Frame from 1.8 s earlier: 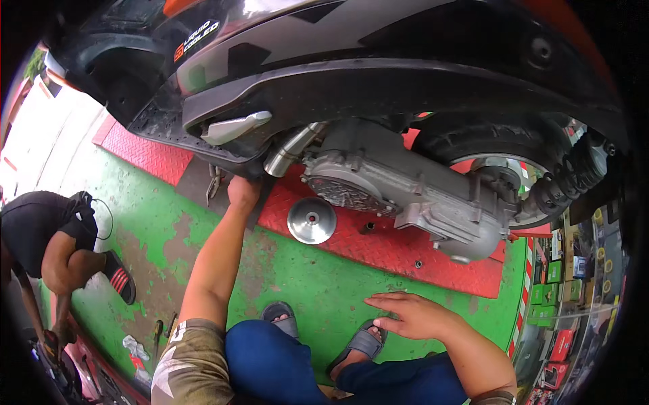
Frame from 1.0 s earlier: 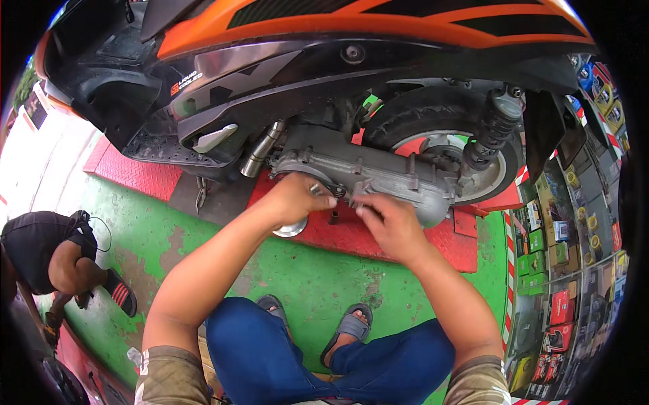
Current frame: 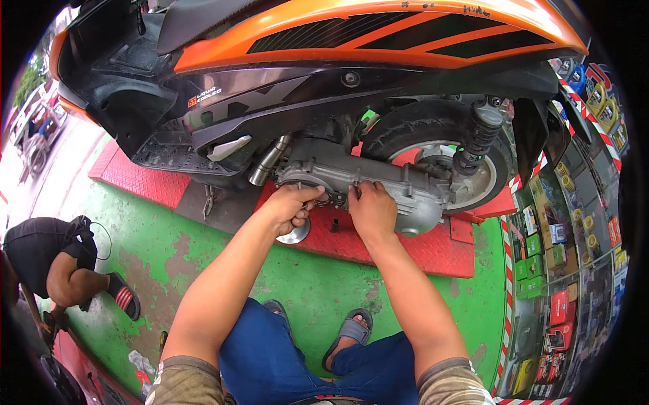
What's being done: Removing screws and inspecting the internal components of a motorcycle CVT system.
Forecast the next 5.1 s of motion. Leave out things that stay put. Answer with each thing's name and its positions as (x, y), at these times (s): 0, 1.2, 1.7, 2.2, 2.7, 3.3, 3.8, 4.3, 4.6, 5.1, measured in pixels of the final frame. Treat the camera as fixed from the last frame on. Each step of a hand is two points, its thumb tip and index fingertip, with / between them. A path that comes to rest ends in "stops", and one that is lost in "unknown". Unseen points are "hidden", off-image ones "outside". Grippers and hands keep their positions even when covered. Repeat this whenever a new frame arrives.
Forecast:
bunch of steel bolts: (303, 198) (313, 208) (340, 237) (338, 227) (332, 223) (333, 224) (341, 237) (348, 241) (339, 227) (323, 215)
steel cover bolt: hidden hidden (350, 228) (413, 203) (408, 201) stops
steel cover bolt: hidden hidden hidden hidden hidden hidden hidden (383, 236) (448, 221) (446, 217)
left hand: (322, 190)/(322, 200) (313, 176)/(334, 196) (350, 212)/(361, 228) (346, 203)/(354, 224) (339, 198)/(349, 220) (340, 198)/(355, 220) (349, 213)/(363, 229) (353, 218)/(363, 236) (343, 202)/(356, 223) (323, 190)/(339, 208)
right hand: (354, 190)/(362, 190) (341, 187)/(355, 192) (354, 234)/(356, 223) (416, 209)/(416, 201) (408, 204)/(413, 203) (407, 199)/(415, 204) (343, 253)/(349, 241) (371, 242)/(371, 235) (448, 226)/(447, 219) (448, 221)/(448, 218)

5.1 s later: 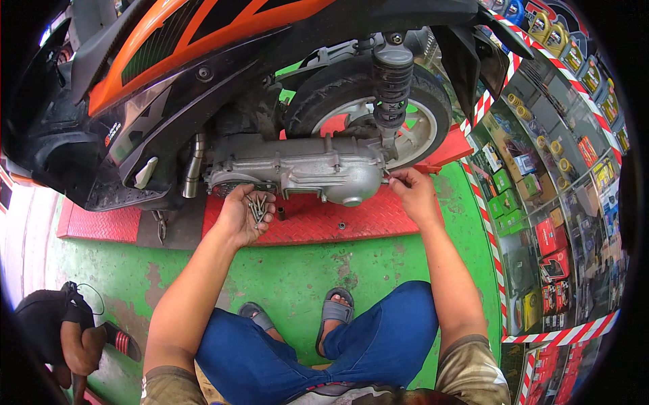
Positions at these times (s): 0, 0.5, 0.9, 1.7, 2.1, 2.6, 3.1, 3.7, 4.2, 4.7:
bunch of steel bolts: (258, 209) (260, 209) (265, 209) (252, 203) (229, 199) (219, 202) (214, 200) (215, 201) (212, 202) (209, 212)
steel cover bolt: (387, 176) (383, 172) (383, 170) (373, 180) hidden hidden hidden hidden hidden hidden
steel cover bolt: hidden hidden hidden (252, 209) (236, 179) (231, 182) (233, 175) (229, 175) stops
left hand: (251, 184)/(271, 198) (253, 184)/(273, 197) (258, 185)/(280, 198) (244, 183)/(262, 189) (219, 183)/(234, 188) (209, 184)/(222, 188) (203, 185)/(219, 185) (202, 184)/(218, 185) (203, 185)/(224, 190) (202, 190)/(214, 194)
right hand: (393, 180)/(393, 177) (384, 174)/(388, 175) (387, 170)/(393, 174) (259, 216)/(261, 207) (241, 178)/(241, 170) (235, 182)/(238, 175) (234, 179)/(244, 176) (230, 171)/(242, 173) (236, 177)/(243, 173) (212, 216)/(210, 208)

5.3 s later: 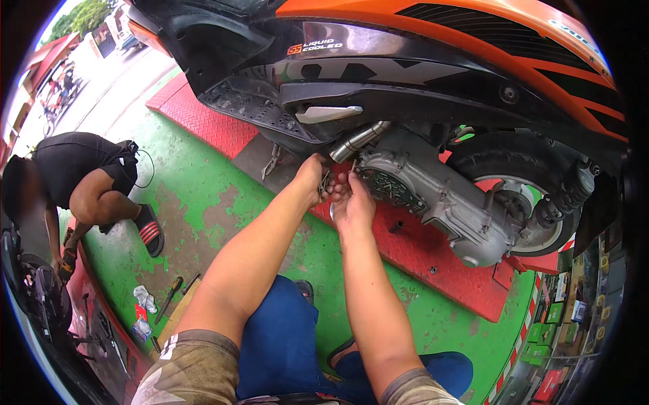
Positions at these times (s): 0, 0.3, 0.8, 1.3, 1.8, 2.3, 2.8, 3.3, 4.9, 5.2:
bunch of steel bolts: (326, 182) (318, 175) (323, 173) (327, 171) (317, 176) (323, 227) (340, 233) (343, 232) (349, 229) (348, 228)
steel cover bolt: hidden hidden hidden hidden hidden hidden (346, 234) (419, 230) (419, 219) (417, 218)
left hand: (324, 157)/(333, 172) (317, 155)/(322, 170) (329, 153)/(333, 167) (326, 155)/(329, 168) (318, 154)/(320, 168) (325, 207)/(336, 221) (343, 217)/(352, 226) (345, 215)/(350, 227) (353, 214)/(360, 219) (351, 214)/(360, 220)
right hand: (353, 172)/(347, 172) (356, 172)/(352, 170) (365, 169)/(359, 167) (365, 165)/(356, 161) (359, 159)/(358, 155) (321, 235)/(327, 225) (347, 236)/(350, 232) (423, 236)/(419, 234) (423, 220)/(416, 218) (403, 218)/(396, 220)

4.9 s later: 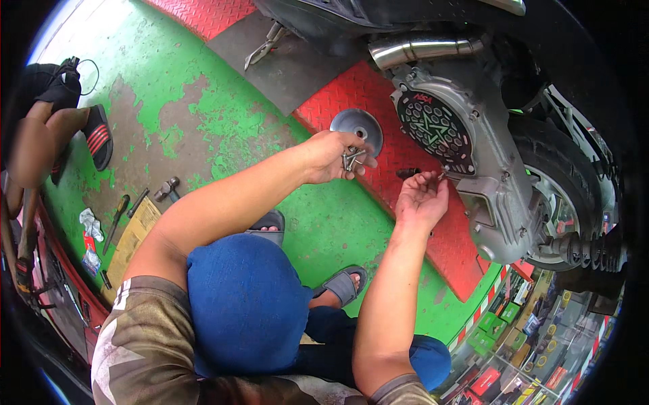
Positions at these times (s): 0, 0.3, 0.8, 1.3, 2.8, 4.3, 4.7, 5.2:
steel cover bolt: hidden hidden (358, 152) (406, 143) (407, 138) hidden hidden hidden
steel cover bolt: hidden hidden hidden (375, 107) (397, 95) hidden hidden hidden
steel cover bolt: hidden hidden hidden hidden hidden (410, 254) (470, 251) (481, 238)
left hand: (363, 141)/(370, 150) (361, 140)/(370, 150) (355, 135)/(365, 142) (380, 110)/(379, 120) (391, 101)/(381, 116) (405, 247)/(400, 226) (398, 227)/(396, 229) (430, 216)/(425, 217)
right hand: (443, 176)/(437, 171) (425, 166)/(415, 165) (367, 157)/(370, 152) (410, 142)/(411, 139) (409, 141)/(400, 135) (424, 246)/(417, 239) (466, 255)/(466, 244) (478, 245)/(478, 235)

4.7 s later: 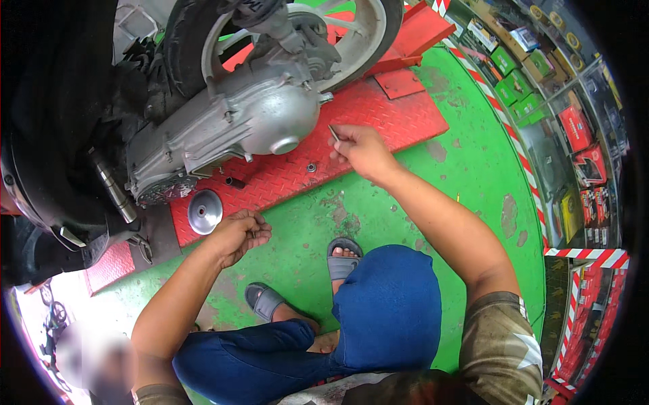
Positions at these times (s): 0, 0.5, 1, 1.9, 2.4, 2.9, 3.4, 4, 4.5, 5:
steel cover bolt: (334, 134) (323, 115) (330, 120) hidden hidden hidden hidden hidden hidden hidden
steel cover bolt: hidden (276, 183) (280, 159) (288, 134) (292, 133) (292, 132) (297, 133) (289, 140) hidden hidden
left hand: (260, 222)/(264, 222) (275, 177)/(276, 182) (281, 160)/(287, 157) (291, 137)/(296, 139) (296, 137)/(301, 138) (295, 137)/(293, 137) (297, 132)/(305, 132) (284, 140)/(285, 138) (220, 280)/(217, 262) (200, 361)/(205, 369)
right hand: (333, 143)/(326, 137) (327, 123)/(321, 117) (331, 112)/(330, 114) (350, 101)/(342, 102) (350, 105)/(346, 99) (347, 107)/(340, 106) (355, 104)/(348, 105) (343, 108)/(336, 114) (333, 199)/(335, 195) (282, 236)/(275, 226)

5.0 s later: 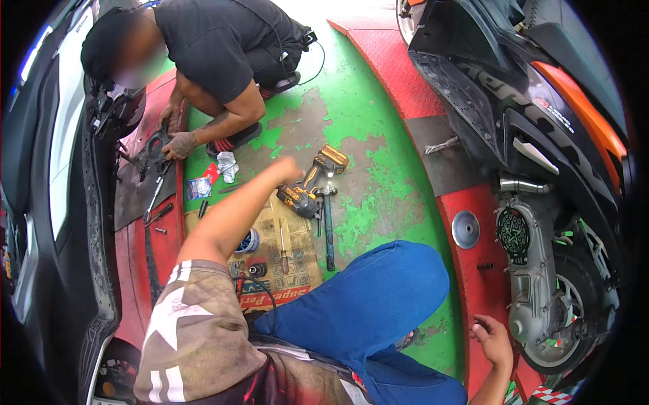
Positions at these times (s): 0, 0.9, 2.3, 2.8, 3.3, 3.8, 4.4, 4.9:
orange and black cordless impact wrench: (309, 184) (337, 179) (398, 236) (427, 244) (494, 305) (479, 365) (514, 400) outside
long black socket extension: (318, 221) (318, 221) (318, 221) (317, 207) (456, 192) (506, 293) (566, 351) hidden
left hand: (303, 171)/(287, 170) (342, 175)/(339, 183) (369, 233)/(357, 232) (319, 218)/(308, 214) (434, 203)/(439, 191) (479, 276)/(479, 261) (554, 305)/(558, 312) (502, 378)/(537, 320)
right hand: (475, 326)/(475, 316) (432, 294)/(437, 273) (391, 247)/(400, 233) (413, 262)/(418, 249) (474, 306)/(483, 294) (458, 364)/(488, 335) (484, 401)/(502, 364) outside

